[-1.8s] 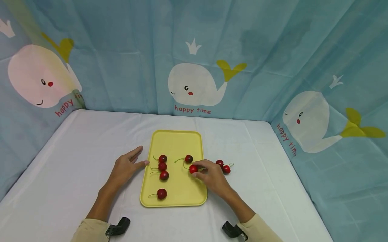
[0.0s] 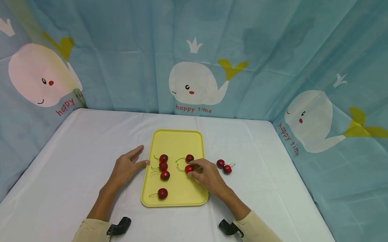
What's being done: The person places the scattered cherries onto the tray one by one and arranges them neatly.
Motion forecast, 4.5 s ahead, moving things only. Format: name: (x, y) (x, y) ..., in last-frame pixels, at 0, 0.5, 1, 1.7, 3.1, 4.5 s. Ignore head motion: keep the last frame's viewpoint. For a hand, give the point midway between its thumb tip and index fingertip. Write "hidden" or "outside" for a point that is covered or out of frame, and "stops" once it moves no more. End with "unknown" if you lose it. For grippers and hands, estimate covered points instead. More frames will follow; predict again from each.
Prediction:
right hand: (185, 171) (187, 169) (196, 167) (211, 167) (225, 168) (224, 173)

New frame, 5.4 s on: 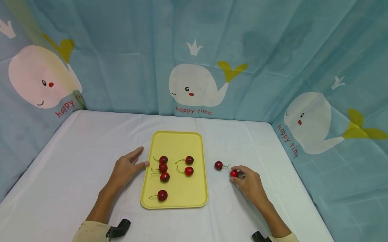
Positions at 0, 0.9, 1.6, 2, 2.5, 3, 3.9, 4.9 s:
bright red cherry: (234, 174) (229, 171) (218, 171) (210, 172) (200, 175) (194, 178) (190, 181) (190, 183)
right hand: (228, 176) (224, 173) (212, 173) (204, 174) (195, 177) (189, 181) stops

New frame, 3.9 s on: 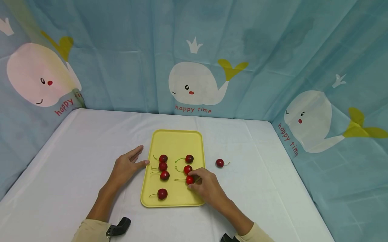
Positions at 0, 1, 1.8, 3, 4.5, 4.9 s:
dark red cherry: (219, 163) (219, 163) (219, 163) (220, 163) (222, 171) (223, 172)
right hand: (184, 183) (187, 182) (199, 176) (216, 166) (214, 173) (217, 173)

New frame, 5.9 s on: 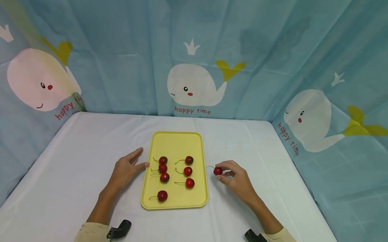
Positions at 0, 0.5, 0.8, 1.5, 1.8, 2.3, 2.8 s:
dark red cherry: (218, 171) (211, 173) (207, 176) (197, 183) (195, 186) (193, 193) (192, 195)
right hand: (212, 173) (206, 176) (202, 178) (192, 186) (190, 189) (188, 197) (187, 199)

